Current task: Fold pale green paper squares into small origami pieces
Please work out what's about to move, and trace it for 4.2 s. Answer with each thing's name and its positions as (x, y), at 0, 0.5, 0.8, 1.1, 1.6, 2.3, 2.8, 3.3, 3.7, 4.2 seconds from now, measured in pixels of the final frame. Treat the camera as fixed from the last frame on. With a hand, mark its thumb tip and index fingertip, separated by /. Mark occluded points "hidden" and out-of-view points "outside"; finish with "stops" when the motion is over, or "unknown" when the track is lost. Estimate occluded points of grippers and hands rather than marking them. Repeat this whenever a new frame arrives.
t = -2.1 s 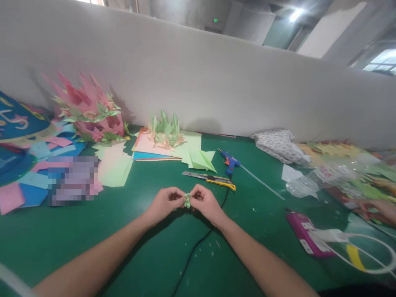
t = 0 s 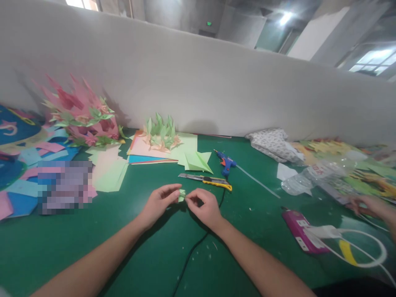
left hand: (180, 192)/(182, 187) (181, 191)/(179, 197) (182, 192)/(178, 195) (181, 192)/(181, 200) (181, 196)/(182, 192) (182, 199)/(181, 190) (183, 197)/(184, 198) (182, 195)/(180, 197) (185, 202)/(185, 192) (183, 196)/(188, 206)

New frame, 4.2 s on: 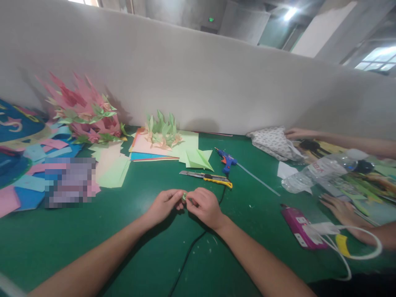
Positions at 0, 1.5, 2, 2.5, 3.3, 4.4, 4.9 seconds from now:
small pale green origami piece: (184, 197) (186, 195) (185, 199) (186, 195) (182, 206) (171, 178) (147, 152)
left hand: (185, 192)/(189, 202) (186, 195)/(190, 192) (184, 195)/(186, 190) (186, 200)/(187, 194) (186, 198)/(186, 207) (169, 176)/(173, 170) (153, 154)/(151, 149)
right hand: (188, 199)/(187, 204) (192, 196)/(190, 199) (190, 200)/(189, 204) (191, 198)/(190, 200) (187, 206)/(188, 208) (200, 188)/(197, 181) (206, 162)/(206, 156)

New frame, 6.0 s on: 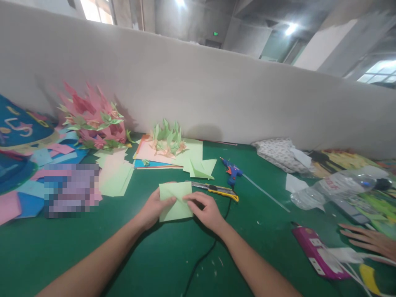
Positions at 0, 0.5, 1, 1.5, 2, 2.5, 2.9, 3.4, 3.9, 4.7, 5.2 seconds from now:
creased pale green paper square: (176, 200) (177, 201) (178, 200) (184, 202) (185, 202) (185, 198) (183, 204) (175, 186) (179, 194) (180, 200) (179, 211)
left hand: (177, 196)/(176, 185) (177, 196)/(175, 188) (178, 198)/(176, 190) (183, 205)/(183, 199) (184, 205)/(183, 201) (181, 199)/(182, 193) (180, 198)/(183, 196) (175, 196)/(174, 182) (174, 194)/(177, 182) (182, 203)/(181, 196) (178, 201)/(181, 194)
right hand: (190, 202)/(183, 200) (196, 204)/(181, 199) (185, 211)/(180, 204) (189, 201)/(192, 208) (190, 199)/(195, 188) (204, 189)/(198, 177) (191, 198)/(192, 183) (186, 212)/(178, 198) (188, 205)/(183, 203) (187, 209)/(190, 212) (187, 215)/(178, 218)

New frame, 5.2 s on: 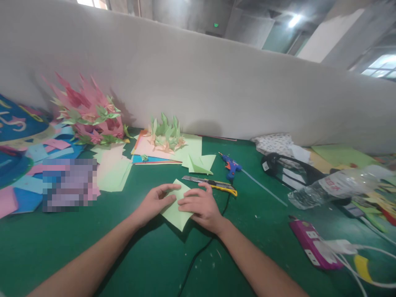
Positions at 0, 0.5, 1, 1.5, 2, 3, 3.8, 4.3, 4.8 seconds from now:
creased pale green paper square: (178, 205) (183, 197) (185, 193) (183, 194) (179, 194) (180, 194) (183, 197) (184, 198) (183, 194)
left hand: (177, 195)/(180, 188) (181, 199)/(184, 197) (179, 195)/(180, 188) (181, 201)/(183, 188) (181, 210)/(183, 183) (175, 189)/(173, 189) (179, 193)/(179, 192) (180, 194)/(178, 194) (179, 192)/(173, 195)
right hand: (186, 209)/(177, 212) (183, 198)/(191, 203) (183, 204)/(185, 203) (183, 201)/(185, 202) (182, 205)/(180, 202) (188, 197)/(195, 179) (186, 197)/(183, 195) (186, 198)/(181, 193) (190, 192)/(193, 201)

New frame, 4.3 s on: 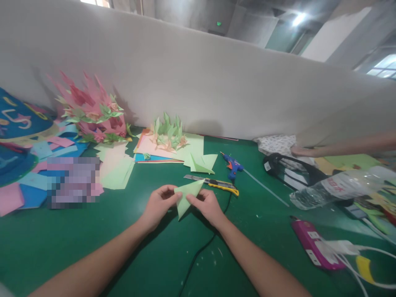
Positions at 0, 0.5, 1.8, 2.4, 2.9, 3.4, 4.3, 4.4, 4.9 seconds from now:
creased pale green paper square: (186, 196) (185, 193) (189, 205) (191, 214) (187, 199) (175, 184) (181, 185) stops
left hand: (182, 193)/(180, 193) (181, 191)/(176, 194) (182, 206)/(194, 201) (180, 214)/(199, 204) (183, 204)/(191, 190) unknown
right hand: (188, 197)/(184, 192) (192, 191)/(195, 199) (193, 191)/(192, 191) (195, 191)/(193, 191) (193, 190)/(192, 181) (190, 192)/(192, 196) (189, 195)/(193, 185) stops

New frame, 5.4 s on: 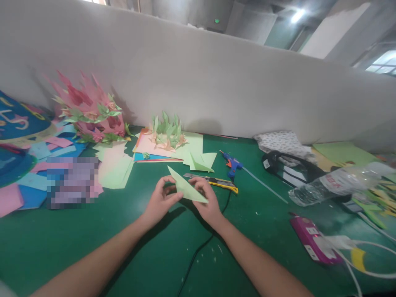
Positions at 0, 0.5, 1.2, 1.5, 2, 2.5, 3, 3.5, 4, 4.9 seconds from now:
creased pale green paper square: (185, 188) (178, 189) (183, 191) (184, 193) (186, 196) (184, 196) (184, 201) (186, 212) (187, 211) (185, 203)
left hand: (182, 193)/(176, 184) (175, 186)/(176, 179) (177, 190)/(178, 185) (178, 191)/(179, 190) (180, 193)/(181, 194) (182, 195)/(184, 196) (183, 198)/(184, 199) (181, 200)/(184, 202) (182, 199)/(184, 201) (184, 197)/(182, 194)
right hand: (192, 196)/(193, 192) (197, 191)/(197, 182) (192, 192)/(190, 183) (189, 194)/(187, 190) (189, 192)/(186, 189) (189, 193)/(186, 193) (189, 197)/(186, 198) (188, 200)/(185, 201) (187, 200)/(185, 202) (187, 196)/(185, 195)

